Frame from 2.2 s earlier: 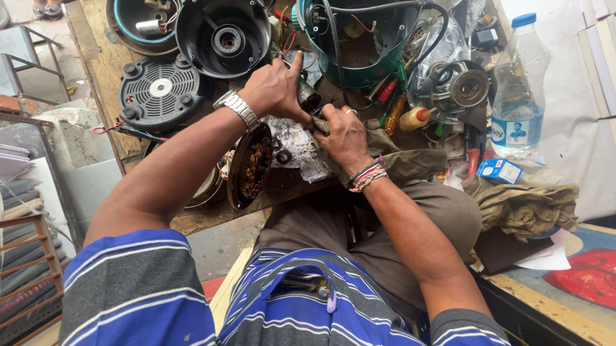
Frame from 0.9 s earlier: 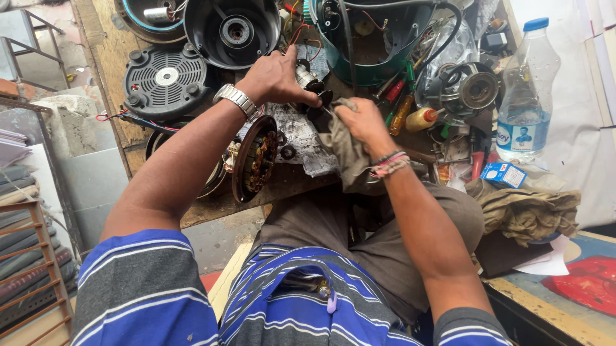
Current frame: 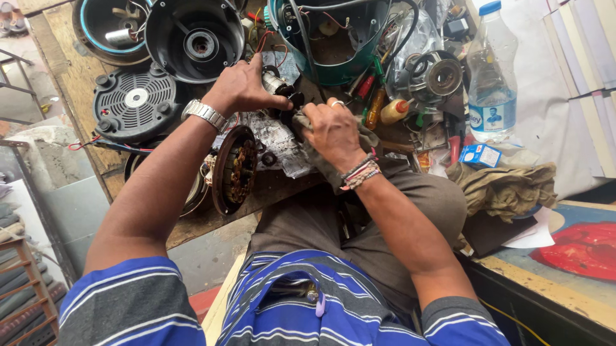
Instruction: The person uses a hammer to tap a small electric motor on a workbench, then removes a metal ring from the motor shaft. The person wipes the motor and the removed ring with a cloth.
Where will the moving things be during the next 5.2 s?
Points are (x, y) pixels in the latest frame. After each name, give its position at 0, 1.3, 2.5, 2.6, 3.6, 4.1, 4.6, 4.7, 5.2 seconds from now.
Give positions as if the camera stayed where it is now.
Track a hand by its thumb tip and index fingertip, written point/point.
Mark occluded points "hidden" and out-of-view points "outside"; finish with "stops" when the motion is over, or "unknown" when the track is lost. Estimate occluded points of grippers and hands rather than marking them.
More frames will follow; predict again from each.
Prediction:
small electric motor: (277, 88) (274, 94) (279, 90) (279, 96) (274, 98) (278, 103) (276, 116) (277, 117) (275, 109)
khaki cloth: (332, 154) (473, 208) stops
stained scrap of white paper: (292, 159) (304, 133) (293, 146) stops
ball-peen hammer with wooden handle: (393, 146) hidden (372, 145) stops
left hand: (289, 108)/(253, 57) (284, 98)/(253, 50) (285, 104)/(255, 51) (286, 118)/(258, 58) (282, 113)/(253, 55) (290, 127)/(256, 58) (280, 104)/(252, 62) (275, 99)/(250, 64) (270, 89)/(251, 64)
right hand: (302, 123)/(309, 117) (338, 142)/(340, 136) (364, 139)/(363, 134) (364, 136)/(365, 130) (324, 138)/(315, 130) (333, 136)/(338, 127) (296, 150)/(305, 144) (299, 147)/(306, 143) (310, 122)/(305, 144)

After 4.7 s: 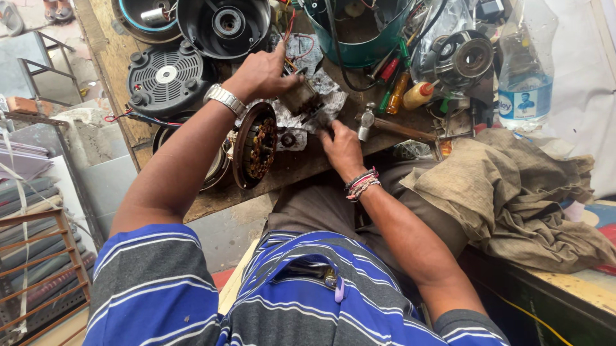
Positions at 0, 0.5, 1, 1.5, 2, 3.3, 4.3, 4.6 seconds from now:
small electric motor: (300, 97) (298, 89) (296, 90) (312, 81) (296, 78) stops
black round vented base cover: (167, 77) (167, 77) (167, 77) (167, 77) (167, 77) (167, 77) (160, 77) (154, 63)
left hand: (299, 79)/(275, 44) (294, 69)/(275, 43) (294, 71)/(275, 42) (314, 57)/(280, 41) (171, 106)/(161, 108) (180, 114)/(203, 119) (148, 98)/(154, 106) (141, 74)/(132, 87)
right hand: (320, 129)/(328, 126) (332, 105)/(326, 127) (329, 107)/(326, 126) (337, 118)/(344, 119) (336, 142)/(344, 138) (329, 155)/(337, 148) stops

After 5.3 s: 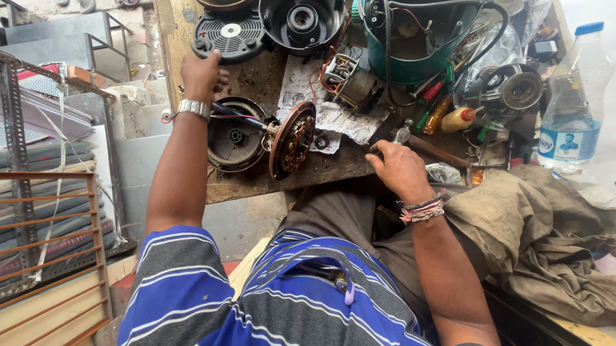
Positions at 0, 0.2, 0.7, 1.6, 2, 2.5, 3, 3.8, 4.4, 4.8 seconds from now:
brown fan stator with copper coils and shaft: (292, 139) (292, 139) (291, 141) (263, 70) (273, 77) stops
left hand: (218, 49)/(221, 61) (240, 87)/(228, 81) (281, 109)/(265, 123) (232, 45)/(236, 76) (245, 63)/(233, 85) (238, 76)/(224, 81) (239, 83)/(227, 82) (200, 78)/(197, 76) (290, 136)/(288, 129) (290, 141)/(289, 140)

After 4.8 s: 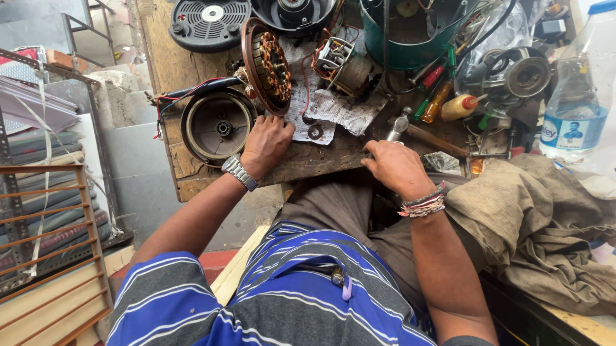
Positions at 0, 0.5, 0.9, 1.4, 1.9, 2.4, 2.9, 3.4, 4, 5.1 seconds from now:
stained scrap of white paper: (345, 111) (345, 111) (345, 111) (345, 111) (344, 109) (355, 87) (356, 120) (349, 151) (347, 145) (413, 93)
left hand: (284, 134)/(283, 133) (267, 129)/(268, 137) (277, 149)/(274, 158) (244, 127)/(243, 126) (309, 145)/(303, 130) (321, 141)/(312, 122) (341, 138)/(337, 131) (338, 177)/(343, 172) (323, 181)/(332, 173) (322, 132)/(317, 130)
right hand: (363, 162)/(368, 152) (363, 167)/(368, 152) (363, 168)/(368, 152) (366, 161)/(373, 148) (359, 131)/(360, 124) (375, 116)/(376, 110) (372, 138)/(370, 129) (374, 119)/(368, 137) (372, 134)/(365, 133) (404, 117)/(399, 111)

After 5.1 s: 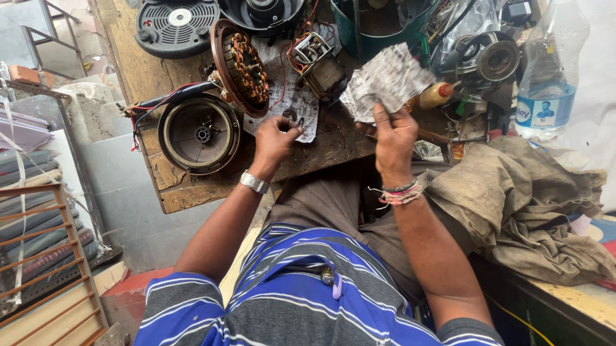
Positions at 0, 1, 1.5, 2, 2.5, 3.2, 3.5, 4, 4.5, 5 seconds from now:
stained scrap of white paper: (385, 83) (301, 87) (296, 81) (312, 95) (318, 89) (318, 91) (316, 88) (308, 85) (313, 103) (310, 107)
left hand: (301, 129)/(296, 128) (282, 126)/(289, 121) (291, 114)/(295, 117) (298, 124)/(302, 131) (302, 119)/(307, 122) (303, 118)/(308, 117) (298, 117)/(303, 115) (291, 116)/(299, 114) (298, 117)/(301, 115) (298, 125)/(300, 120)
right hand: (378, 108)/(374, 102) (317, 105)/(317, 101) (308, 111)/(306, 109) (309, 119)/(306, 114) (312, 109)/(313, 105) (313, 108)/(312, 109) (321, 105)/(318, 101) (310, 113)/(312, 99) (308, 121)/(306, 118) (316, 112)/(314, 106)

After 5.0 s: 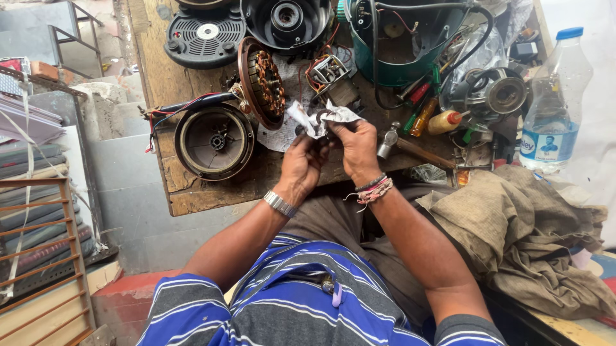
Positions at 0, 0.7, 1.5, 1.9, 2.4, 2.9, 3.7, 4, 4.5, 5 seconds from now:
small dark metal ring: hidden hidden (311, 131) (313, 121) (314, 123) (301, 119) hidden hidden hidden hidden
left hand: (311, 135)/(313, 131) (312, 127)/(314, 128) (311, 128)/(313, 127) (309, 127)/(308, 122) (312, 126)/(314, 121) (298, 122)/(297, 116) (311, 124)/(313, 119) (311, 127)/(313, 122) (311, 118)/(312, 112) (310, 118)/(311, 111)
right hand: (330, 124)/(329, 118) (323, 134)/(320, 131) (327, 126)/(325, 118) (325, 127)/(324, 117) (324, 126)/(322, 120) (330, 131)/(336, 114) (325, 122)/(325, 111) (321, 125)/(321, 117) (324, 119)/(327, 114) (327, 122)/(327, 111)

